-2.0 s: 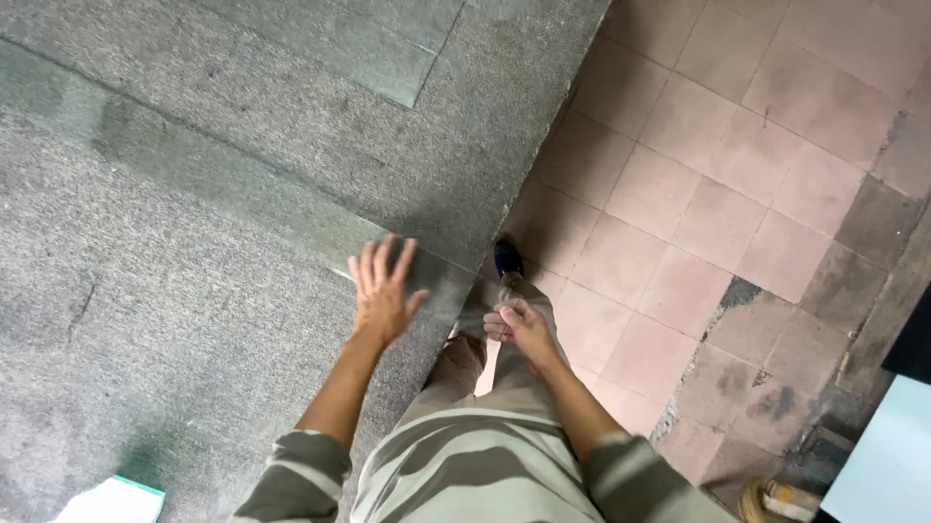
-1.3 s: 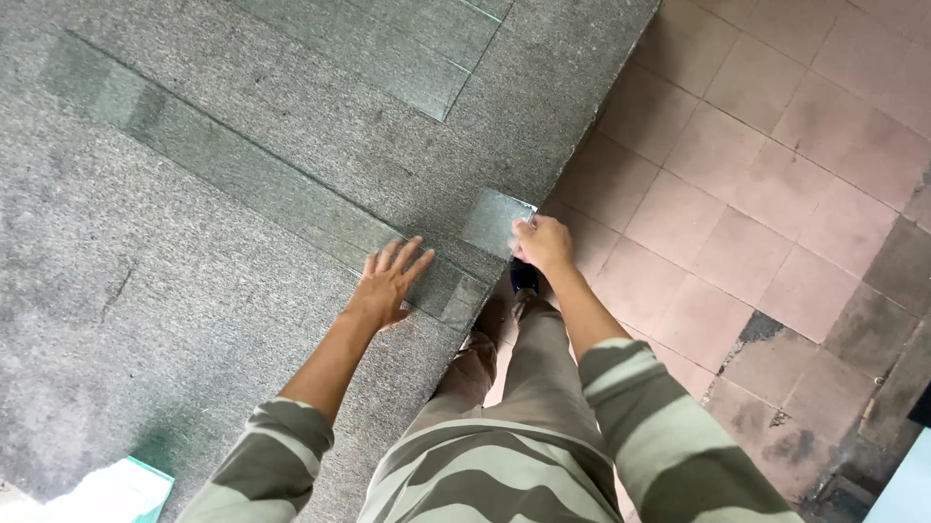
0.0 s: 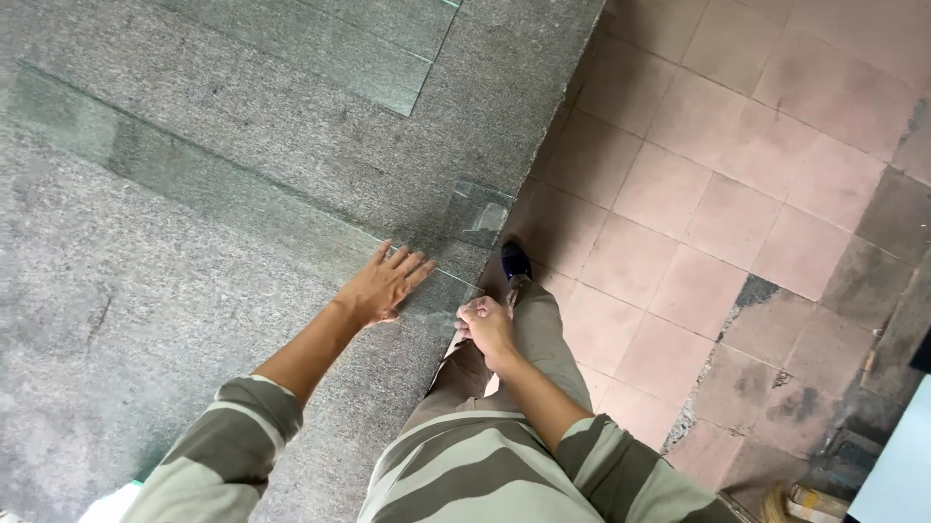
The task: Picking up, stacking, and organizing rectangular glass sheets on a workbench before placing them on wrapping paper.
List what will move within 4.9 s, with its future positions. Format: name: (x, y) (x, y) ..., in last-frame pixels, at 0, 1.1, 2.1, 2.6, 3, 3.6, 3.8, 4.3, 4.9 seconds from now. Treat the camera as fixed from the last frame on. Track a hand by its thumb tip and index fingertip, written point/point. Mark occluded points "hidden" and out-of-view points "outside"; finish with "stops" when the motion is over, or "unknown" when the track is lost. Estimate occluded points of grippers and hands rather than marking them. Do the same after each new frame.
long glass strip: (244, 200) (276, 205) (256, 196) (250, 197) (243, 197) (266, 213) (272, 218) (290, 226) (269, 214)
left hand: (391, 321)/(431, 266) (398, 277)/(378, 217) (377, 277)/(370, 216) (375, 289)/(371, 220) (357, 295)/(385, 233) (393, 319)/(425, 257) (401, 322)/(431, 260) (410, 317)/(438, 262) (413, 311)/(444, 258)
right hand: (462, 309)/(463, 307) (512, 307)/(509, 304) (504, 306)/(502, 303) (491, 223)/(491, 222) (425, 323)/(422, 258) (473, 337)/(463, 282) (475, 340)/(489, 276) (509, 316)/(504, 314) (495, 313)/(509, 308)

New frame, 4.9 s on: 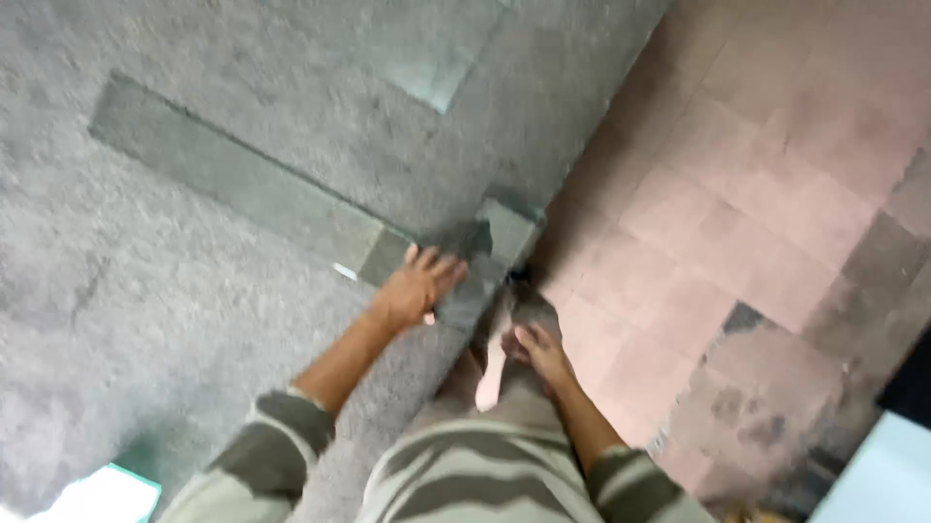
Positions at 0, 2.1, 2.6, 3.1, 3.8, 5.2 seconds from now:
long glass strip: (291, 203) (331, 227) (330, 228) (340, 236) (355, 248) (367, 262)
right hand: (507, 325)/(518, 320) (512, 316)/(507, 318) (520, 327)/(516, 329) (542, 276)/(533, 286) (511, 323)/(507, 324) (519, 335)/(514, 331)

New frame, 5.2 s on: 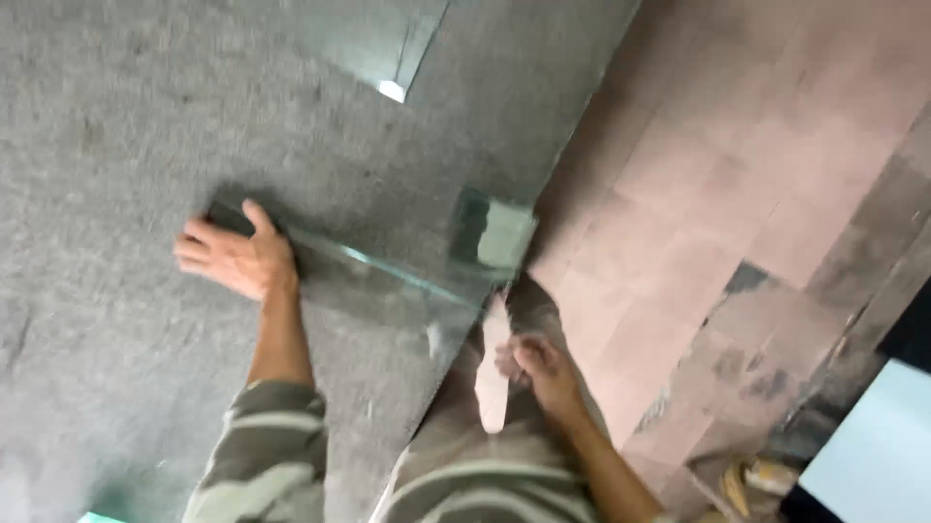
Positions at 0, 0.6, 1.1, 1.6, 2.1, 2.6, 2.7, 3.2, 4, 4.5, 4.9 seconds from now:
long glass strip: (342, 272) (359, 283) (357, 282) (354, 275) (352, 272) (363, 281) (365, 282) (373, 297) (377, 290) (392, 299) (409, 305)
left hand: (253, 205)/(210, 217) (256, 203)/(210, 216) (257, 203)/(208, 214) (257, 200)/(208, 212) (256, 198)/(207, 210) (270, 208)/(227, 221) (282, 212)/(235, 225) (311, 228)/(263, 238) (317, 229)/(269, 240) (326, 235)/(283, 240) (353, 245)/(316, 249)
right hand: (521, 343)/(516, 338) (508, 323)/(504, 316) (497, 323)/(497, 309) (525, 296)/(521, 291) (532, 297)/(548, 285) (475, 325)/(500, 315) (480, 330)/(484, 326) (502, 349)/(502, 342) (533, 261)/(533, 251) (491, 335)/(500, 329) (494, 338)/(487, 333)

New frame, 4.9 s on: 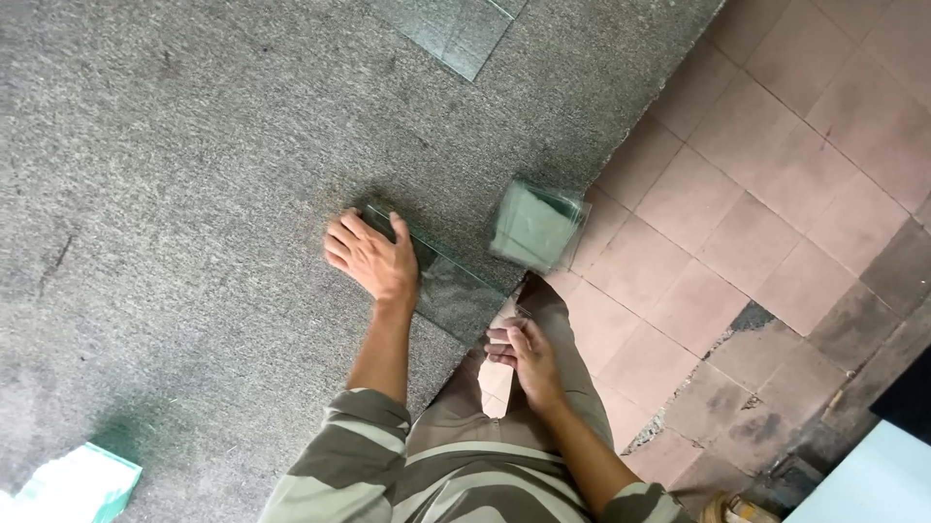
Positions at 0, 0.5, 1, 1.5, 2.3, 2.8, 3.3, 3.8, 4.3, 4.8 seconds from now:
long glass strip: (436, 283) (449, 301) (449, 285) (442, 277) (444, 276) (458, 281) (467, 296) (465, 291) (439, 331) (447, 322)
left hand: (392, 218)/(356, 216) (418, 231)/(383, 230) (417, 224)/(386, 229) (423, 228)/(387, 226) (423, 226)/(390, 224) (416, 241)/(399, 238) (440, 241)/(422, 244) (448, 243)/(433, 245) (392, 331)/(399, 335) (419, 326)/(432, 323)
right hand: (513, 327)/(506, 323) (526, 346)/(522, 342) (534, 338)/(528, 337) (574, 268)/(565, 280) (540, 239)/(563, 237) (538, 239)/(561, 245) (523, 336)/(515, 336) (545, 350)/(536, 355) (463, 290)/(468, 290) (455, 289)/(453, 289)

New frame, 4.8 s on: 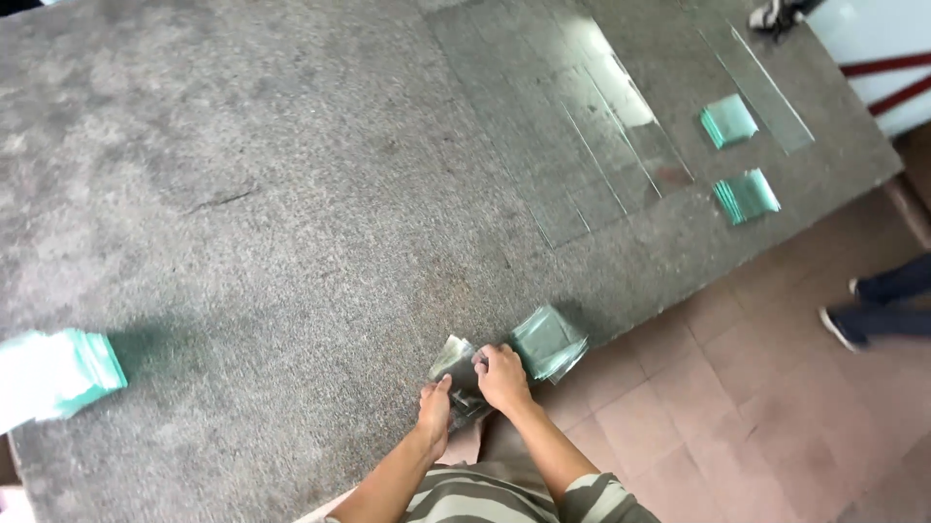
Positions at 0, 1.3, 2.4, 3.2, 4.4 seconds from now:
stack of small glass squares: (548, 343) (563, 339) (548, 297) (594, 303) (523, 326)
left hand: (445, 375)/(447, 383) (544, 323)/(535, 338) (486, 304)/(489, 291) (579, 303)/(561, 288) (417, 382)/(413, 370)
right hand: (483, 363)/(480, 362) (556, 323)/(560, 316) (561, 316)/(548, 268) (638, 271)/(617, 283) (518, 322)/(538, 291)

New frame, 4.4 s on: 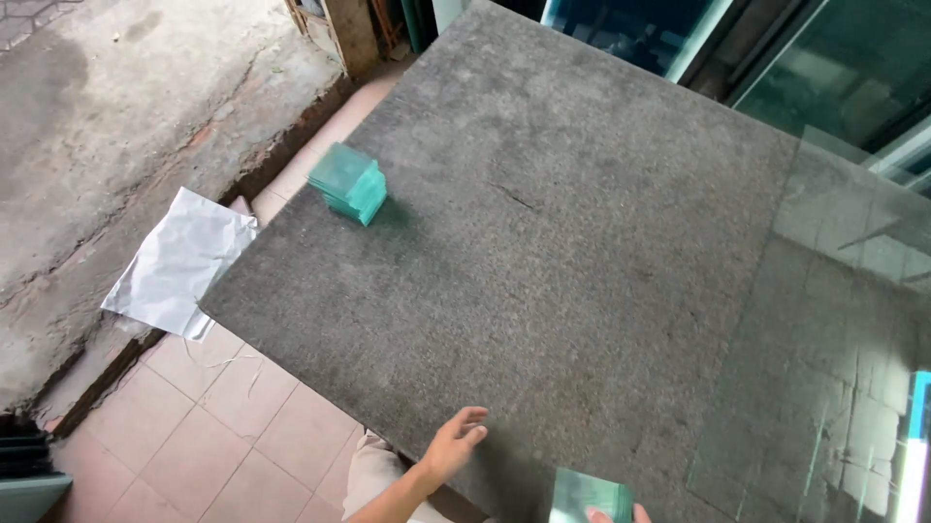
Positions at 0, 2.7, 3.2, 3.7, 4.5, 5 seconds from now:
stack of small glass squares: (591, 498) hidden (331, 235) stops
long glass strip: (771, 320) (771, 320) (771, 320) (817, 324) (773, 325) (727, 326)
right hand: (588, 491)/(627, 493) outside (636, 499)/(636, 487) (705, 478)/(727, 456) (619, 491)/(644, 456) (680, 390)/(707, 373)

